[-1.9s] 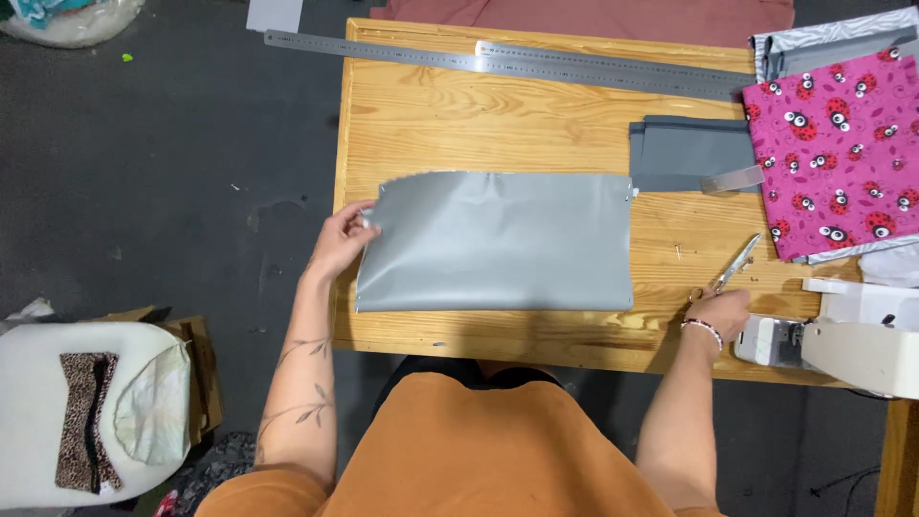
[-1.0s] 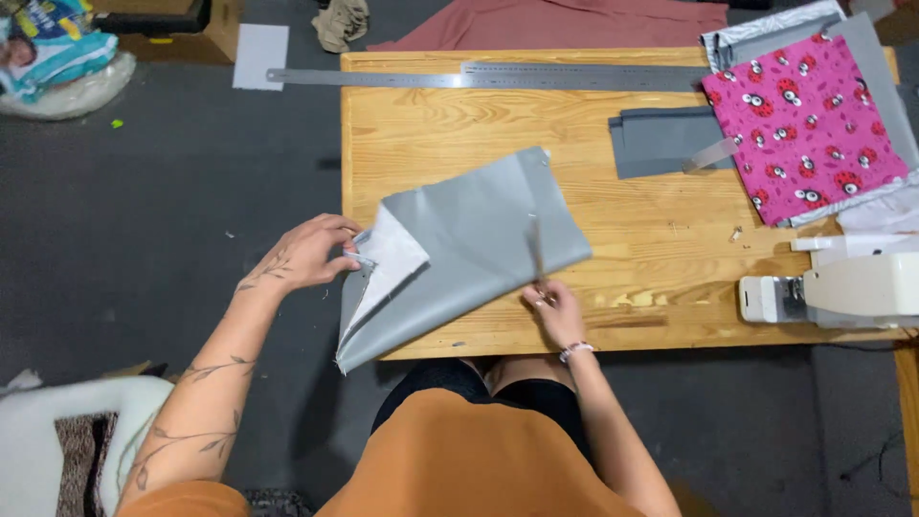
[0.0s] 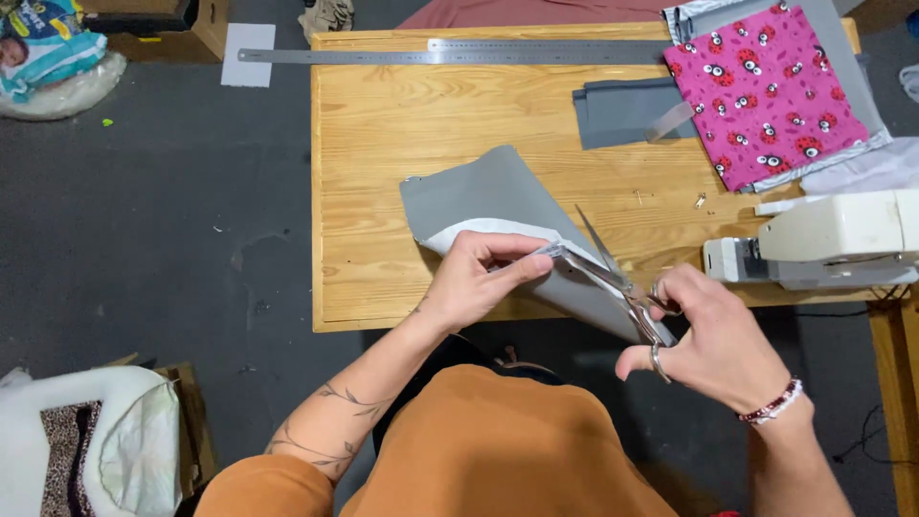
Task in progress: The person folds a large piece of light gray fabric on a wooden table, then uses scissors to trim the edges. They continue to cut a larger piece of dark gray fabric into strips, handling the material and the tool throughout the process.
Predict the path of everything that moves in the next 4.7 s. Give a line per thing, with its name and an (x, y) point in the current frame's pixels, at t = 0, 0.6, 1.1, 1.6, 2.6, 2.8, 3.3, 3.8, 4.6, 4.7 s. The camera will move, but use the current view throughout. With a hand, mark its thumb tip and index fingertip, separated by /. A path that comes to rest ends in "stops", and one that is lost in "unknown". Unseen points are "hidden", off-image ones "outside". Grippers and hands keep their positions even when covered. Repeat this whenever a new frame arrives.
light gray fabric panel with white lining: (510, 230) (517, 203) (518, 194) (514, 187) (549, 171) (533, 158) (511, 269) (467, 201) (482, 174) (485, 177)
metal scissors: (620, 284) (608, 268) (603, 266) (596, 261) (754, 188) (797, 182) (738, 166) outside (406, 199) (449, 191)
left hand: (548, 262)/(557, 251) (572, 244)/(583, 238) (572, 231)/(578, 235) (571, 236)/(581, 227) (449, 229)/(435, 172) (451, 195)/(395, 114) (410, 239)/(411, 189) (402, 220)/(397, 178) (387, 177)/(394, 151) (402, 163)/(418, 141)
right hand: (611, 373)/(670, 321) (594, 348)/(661, 298) (587, 331)/(652, 307) (581, 306)/(640, 307) (634, 234)/(695, 239) (684, 253)/(709, 223) (692, 248)/(685, 215) (496, 45)/(541, 42) (368, 262)/(429, 209) (388, 220)/(453, 189)

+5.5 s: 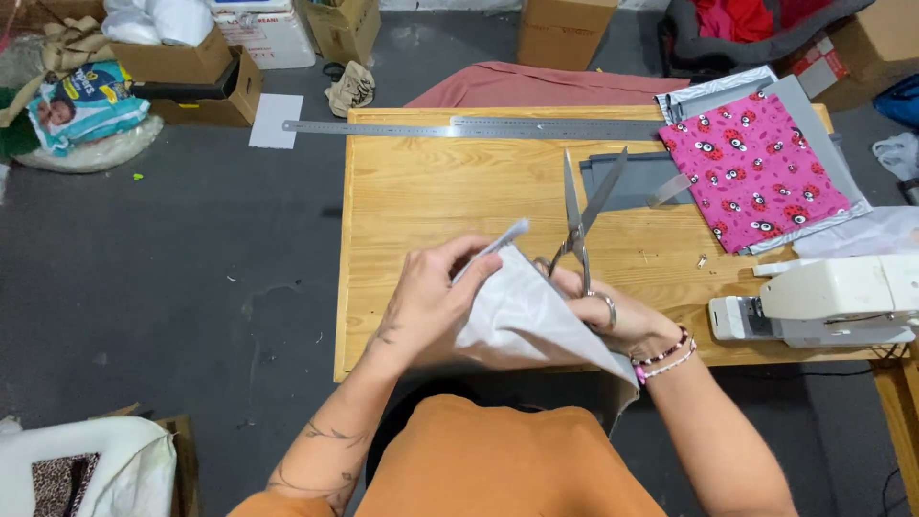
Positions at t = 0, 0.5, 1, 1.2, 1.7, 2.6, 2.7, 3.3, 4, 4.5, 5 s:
light gray fabric panel with white lining: (531, 316) (527, 310) (514, 298) (510, 300) (510, 299) (525, 312) (527, 312) (534, 302) (535, 305) (534, 292) (542, 305)
metal scissors: (576, 237) (591, 295) (561, 294) (558, 293) (563, 305) (569, 309) (570, 309) (571, 313) (615, 269) (615, 285) (610, 281)
left hand: (498, 257)/(501, 250) (498, 264)/(503, 267) (521, 254)/(524, 248) (518, 257)/(523, 252) (510, 255)/(517, 253) (531, 282)/(540, 274) (532, 283)/(541, 272) (530, 279)/(535, 275) (538, 289)/(537, 272) (535, 313)/(538, 318) (551, 318)/(538, 302)
right hand: (537, 307)/(508, 279) (599, 368)/(618, 329) (545, 368)/(590, 323) (543, 369)/(589, 324) (560, 373)/(595, 342) (551, 384)/(606, 335) (550, 386)/(604, 335) (561, 355)/(618, 348) (576, 301)/(592, 317) (603, 306)/(625, 315) (605, 306)/(614, 305)

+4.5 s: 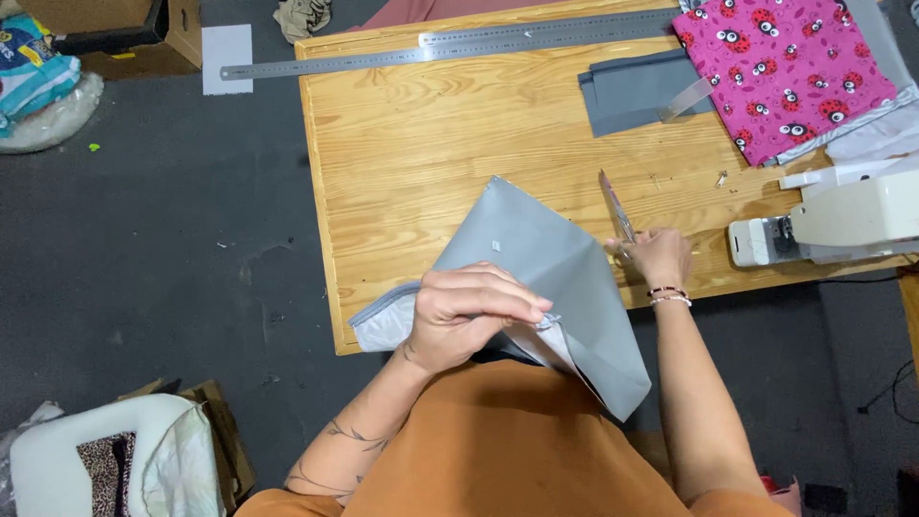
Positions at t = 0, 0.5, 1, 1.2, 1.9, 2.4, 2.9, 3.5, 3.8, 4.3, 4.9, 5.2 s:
light gray fabric panel with white lining: (531, 287) (542, 294) (547, 295) (545, 293) (753, 414) outside outside outside outside outside outside outside
left hand: (534, 313)/(538, 320) (554, 309)/(537, 291) (564, 290)/(529, 286) (581, 318)/(573, 274) (624, 369)/(631, 369) outside outside outside/(704, 505) (726, 481)/(707, 448) (774, 455)/(753, 461) (770, 428)/(785, 399) (809, 432)/(799, 420)
right hand: (611, 249)/(636, 256) (613, 247)/(623, 244) (561, 308)/(573, 271) (590, 296)/(598, 283) outside outside outside outside outside outside outside outside

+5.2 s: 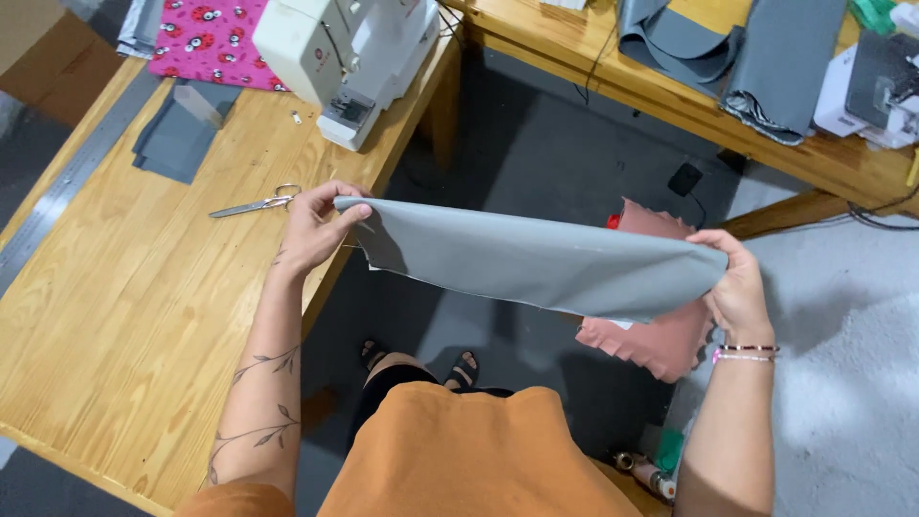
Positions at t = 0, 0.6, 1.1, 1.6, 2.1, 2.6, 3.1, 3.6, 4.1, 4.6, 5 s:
light gray fabric panel with white lining: (534, 263) (494, 261) (468, 259) (361, 287) (220, 352) (204, 336) (197, 340) (184, 352) (193, 363) (198, 360) (181, 349)
left hand: (371, 206)/(363, 206) (358, 201)/(343, 180) (314, 210)/(299, 196) (162, 282)/(156, 285) (31, 422)/(36, 429) (40, 403)/(39, 404) (65, 418)/(50, 425) (70, 453)/(75, 455) (70, 443)/(62, 444) (46, 443)/(39, 449) (57, 439)/outside
right hand: (687, 255)/(690, 242) (669, 251)/(678, 243) (652, 240)/(647, 233) (535, 210)/(526, 205) (304, 209)/(297, 208) (257, 201)/(265, 198) (241, 217)/(262, 203) (239, 256)/(244, 245) (261, 269)/(275, 248) (262, 228)/(263, 210) (263, 244)/(244, 219)

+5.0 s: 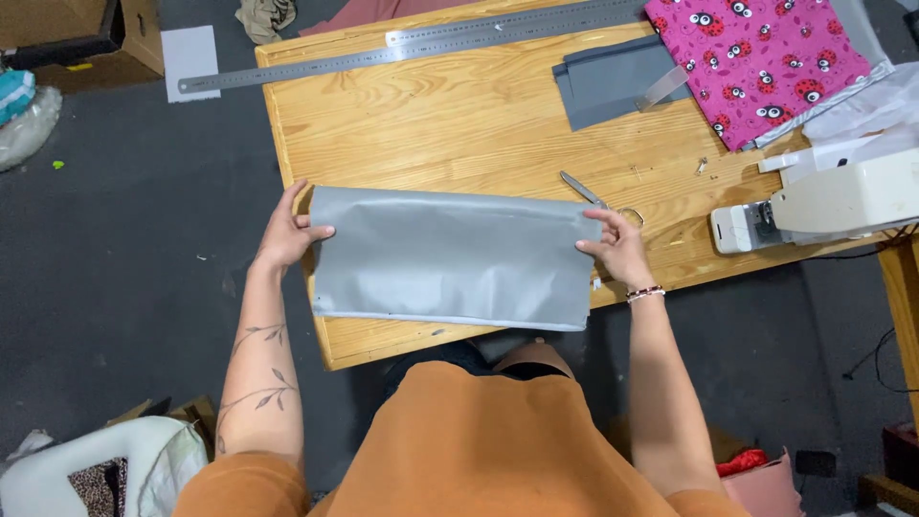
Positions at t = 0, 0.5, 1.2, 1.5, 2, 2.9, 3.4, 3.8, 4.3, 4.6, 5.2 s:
light gray fabric panel with white lining: (452, 258) (457, 214) (465, 206) (466, 206) (509, 217) (872, 489) outside outside outside outside outside
left hand: (326, 231)/(297, 181) (334, 175)/(310, 147) (345, 173)/(322, 158) (350, 180)/(334, 179) (385, 166)/(378, 155) outside outside outside outside outside outside
right hand: (581, 247)/(590, 213) (586, 191)/(591, 186) (583, 189)/(607, 175) (572, 189)/(600, 171) (653, 238)/(667, 225) outside outside outside outside outside outside

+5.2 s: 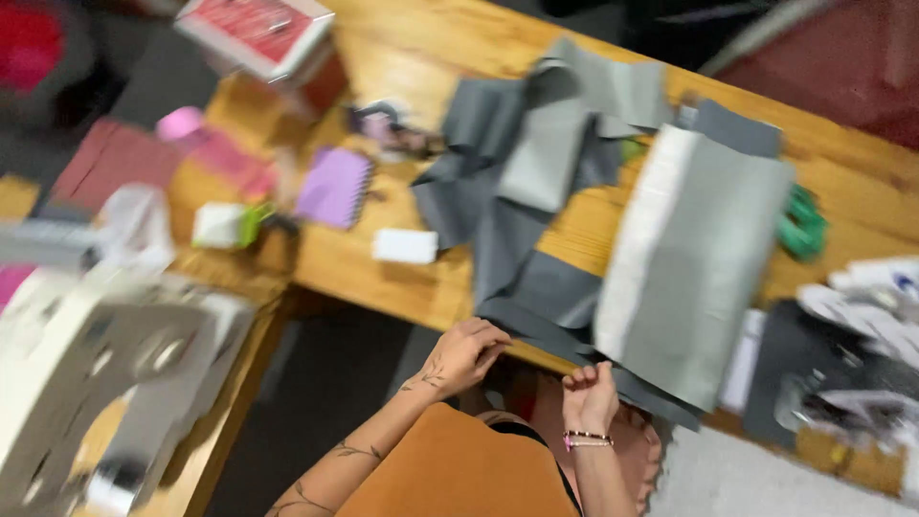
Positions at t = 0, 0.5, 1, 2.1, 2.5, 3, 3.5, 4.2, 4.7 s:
metal scissors: outside outside outside (439, 313) (560, 335) (613, 427) (634, 397) (716, 397) (721, 418)
dark gray folded fabric panel with patterned lining: (737, 131) (737, 131) (737, 131) (737, 131) (737, 131) (737, 131) (632, 394) (646, 381) (674, 391)
left hand: (501, 346)/(509, 343) (237, 494)/(243, 489) outside (442, 309)/(450, 311) (585, 313)/(590, 311) (595, 376)/(603, 373) (603, 380)/(610, 382) (701, 386)/(702, 387) (767, 399)/(760, 401)
right hand: (603, 361)/(600, 373) (314, 383)/(327, 411) (193, 455)/(215, 474) (457, 352)/(472, 352) (600, 362)/(611, 365) (630, 392)/(629, 415) (638, 378)/(641, 399) (701, 387)/(710, 410) (744, 450)/(762, 470)

